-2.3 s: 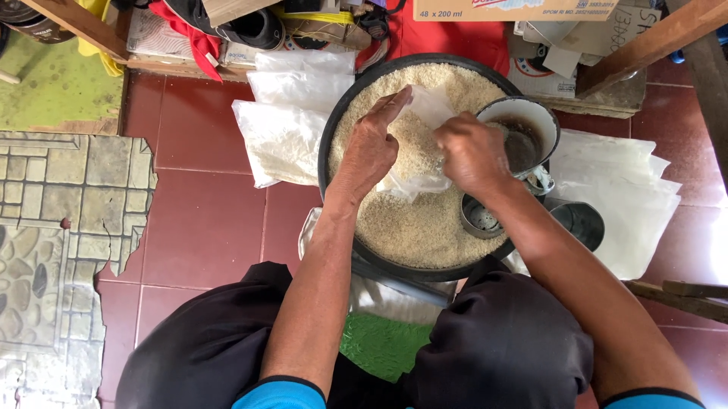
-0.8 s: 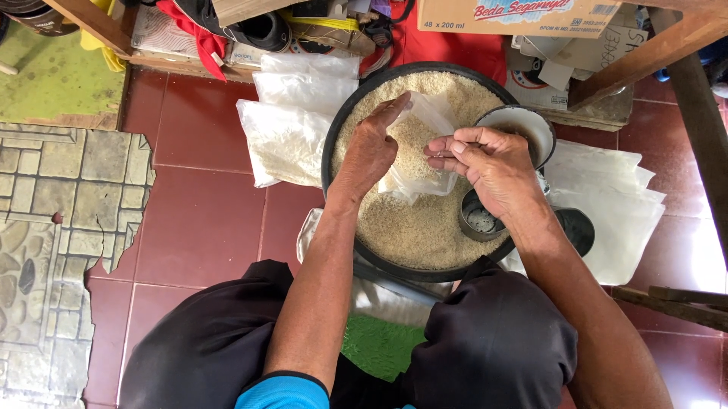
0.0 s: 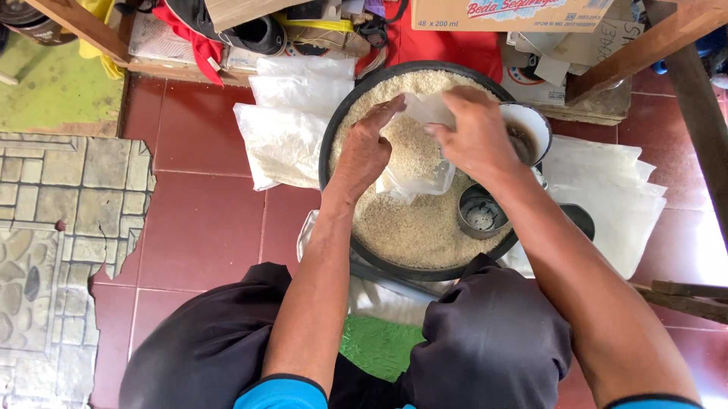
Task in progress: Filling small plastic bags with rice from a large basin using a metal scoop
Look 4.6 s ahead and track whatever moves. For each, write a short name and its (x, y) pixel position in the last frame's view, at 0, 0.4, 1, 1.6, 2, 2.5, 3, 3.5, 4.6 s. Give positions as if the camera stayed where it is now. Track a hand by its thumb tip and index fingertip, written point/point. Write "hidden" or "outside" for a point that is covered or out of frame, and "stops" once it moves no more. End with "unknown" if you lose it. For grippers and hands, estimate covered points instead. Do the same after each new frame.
clear plastic bag of rice: (414, 150) (416, 150) (435, 142) (452, 97) (438, 78) (451, 137) (449, 153) (463, 159) (456, 143)
left hand: (379, 143)/(408, 96) (394, 158)/(391, 102) (417, 178)/(414, 206) (428, 119)/(429, 151) (391, 11)/(386, 27) (333, 34)/(354, 57) (338, 81)/(338, 103) (329, 75)/(357, 107) (367, 47)/(384, 54)
right hand: (431, 125)/(438, 109) (428, 104)/(425, 105) (473, 65)/(493, 93) outside outside (623, 97)/(595, 147) (599, 156)/(573, 167) (624, 166)/(593, 196) (487, 164)/(485, 160)

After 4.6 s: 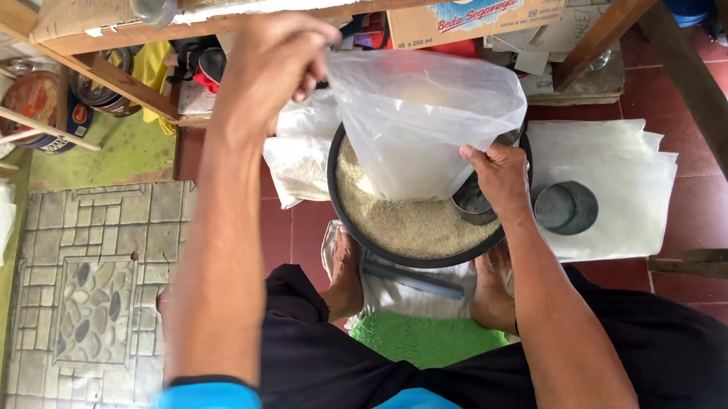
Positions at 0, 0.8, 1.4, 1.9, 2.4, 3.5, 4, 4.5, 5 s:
clear plastic bag of rice: (419, 131) (419, 125) (392, 112) (396, 118) (402, 142) (389, 152) (374, 152) (371, 148) (397, 122)
left hand: (317, 66)/(332, 69) (385, 141)/(376, 133) (348, 126)/(340, 132) (359, 131)/(363, 142) (347, 148)/(357, 154) (352, 171)/(359, 163) (314, 130)/(322, 119) (299, 130)/(342, 121) (351, 142)/(393, 121)
right hand: (463, 149)/(462, 146) (459, 140)/(454, 144) (442, 114)/(440, 126) (451, 118)/(449, 134) (457, 147)/(460, 151) (411, 156)/(406, 165) (405, 138)/(407, 150) (398, 133)/(421, 149) (419, 112)/(438, 131)

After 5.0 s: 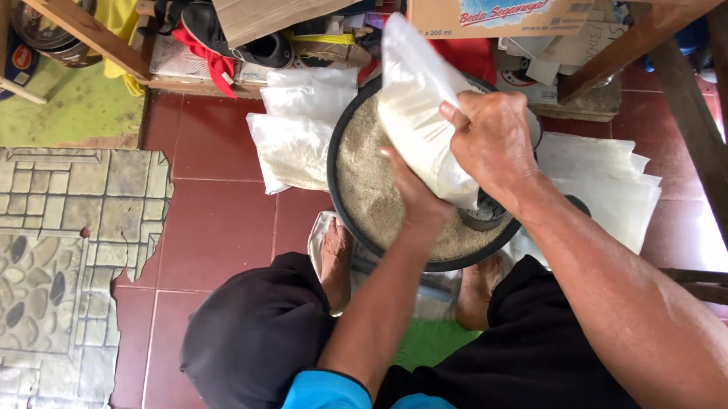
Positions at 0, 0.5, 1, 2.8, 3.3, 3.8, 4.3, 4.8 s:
clear plastic bag of rice: (423, 119) (428, 106) (421, 129) (282, 184) stops
green and white enamel mug: (508, 132) (508, 132) (508, 132) (508, 132) (508, 132) (508, 132) (508, 132) (494, 138)
left hand: (376, 137)/(417, 117) (382, 130)/(427, 130) (347, 133)/(408, 100) (239, 204)/(271, 189) (259, 194)/(278, 199) (270, 199)/(276, 203) (245, 101)/(251, 103) (463, 189)/(443, 188)
right hand: (451, 111)/(469, 135) (453, 102)/(487, 137) (458, 108)/(506, 137) unknown

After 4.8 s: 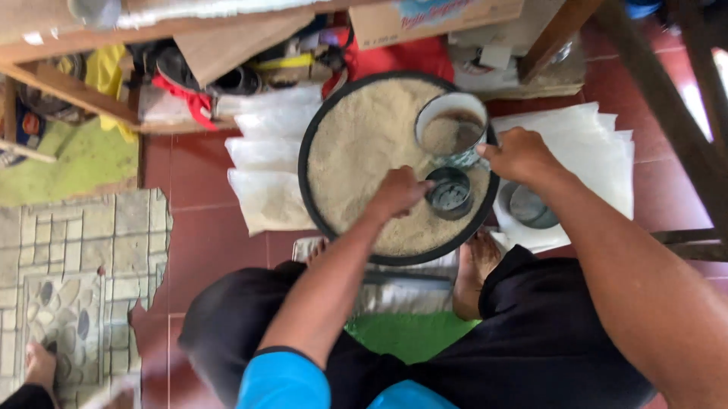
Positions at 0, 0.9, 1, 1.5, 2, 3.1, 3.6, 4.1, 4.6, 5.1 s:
green and white enamel mug: (452, 130) (452, 126) (451, 127) (434, 133) (451, 100) (425, 151) (432, 149) (430, 139) (446, 140) (438, 133)
small metal measuring cup: (448, 193) (327, 124) (339, 140) (345, 143) (345, 143) (345, 143) (345, 143) (349, 143) (388, 180) (387, 172)
left hand: (430, 183)/(414, 185) (313, 136)/(306, 114) (323, 148)/(318, 127) (318, 167)/(312, 163) (371, 185)/(346, 172) (397, 163)/(383, 159) (421, 134)/(407, 117) (338, 146)/(330, 127) (366, 187)/(371, 170) (371, 182)/(369, 168)
right hand: (479, 142)/(500, 138) (462, 141)/(489, 144) (461, 143)/(481, 153) (451, 124)/(461, 134) (467, 116)/(488, 122) (433, 183)/(442, 189) (453, 150)/(464, 162) (456, 156)/(484, 158) (468, 155)/(499, 163) (461, 145)/(472, 151)

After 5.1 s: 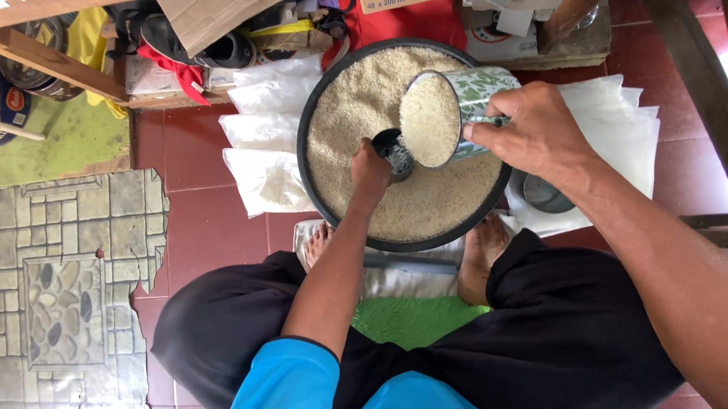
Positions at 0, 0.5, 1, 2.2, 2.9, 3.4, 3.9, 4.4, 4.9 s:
green and white enamel mug: (453, 115) (450, 112) (459, 103) (452, 95) (462, 91) (454, 89) stops
left hand: (376, 165)/(373, 150) (378, 174)/(378, 157) (377, 164)/(377, 154) (408, 181)/(374, 134) (396, 176)/(368, 137) (313, 177)/(317, 189) (320, 178)/(328, 189) (310, 179)/(327, 187) (320, 181)/(327, 186)
right hand: (477, 128)/(489, 135) (459, 130)/(498, 140) (460, 123)/(487, 125) (450, 122)/(470, 116) (455, 122)/(470, 109) (445, 121)/(465, 118) (450, 126)/(470, 123) (447, 129)/(470, 132) (455, 133)/(469, 138)

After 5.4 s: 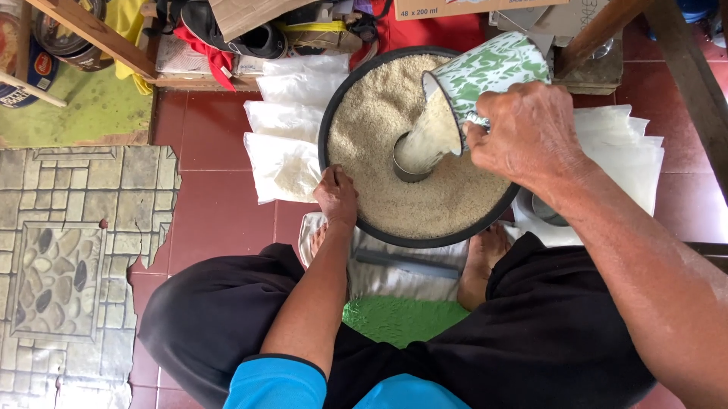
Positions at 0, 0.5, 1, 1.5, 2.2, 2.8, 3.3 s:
green and white enamel mug: (482, 86) (484, 86) (483, 86) (479, 80) (494, 91) (468, 100) (463, 109)
left hand: (339, 168)/(345, 170) (342, 169)/(348, 170) (342, 171)/(348, 170) (341, 172)/(347, 171) (338, 171)/(346, 170) (339, 170)/(345, 169) (338, 225)/(341, 221)
right hand: (479, 121)/(494, 133) (482, 124)/(494, 130) (481, 125)/(489, 129) (482, 120)/(489, 126) (529, 108)/(547, 122) (491, 108)/(498, 125) (612, 188)/(600, 193)

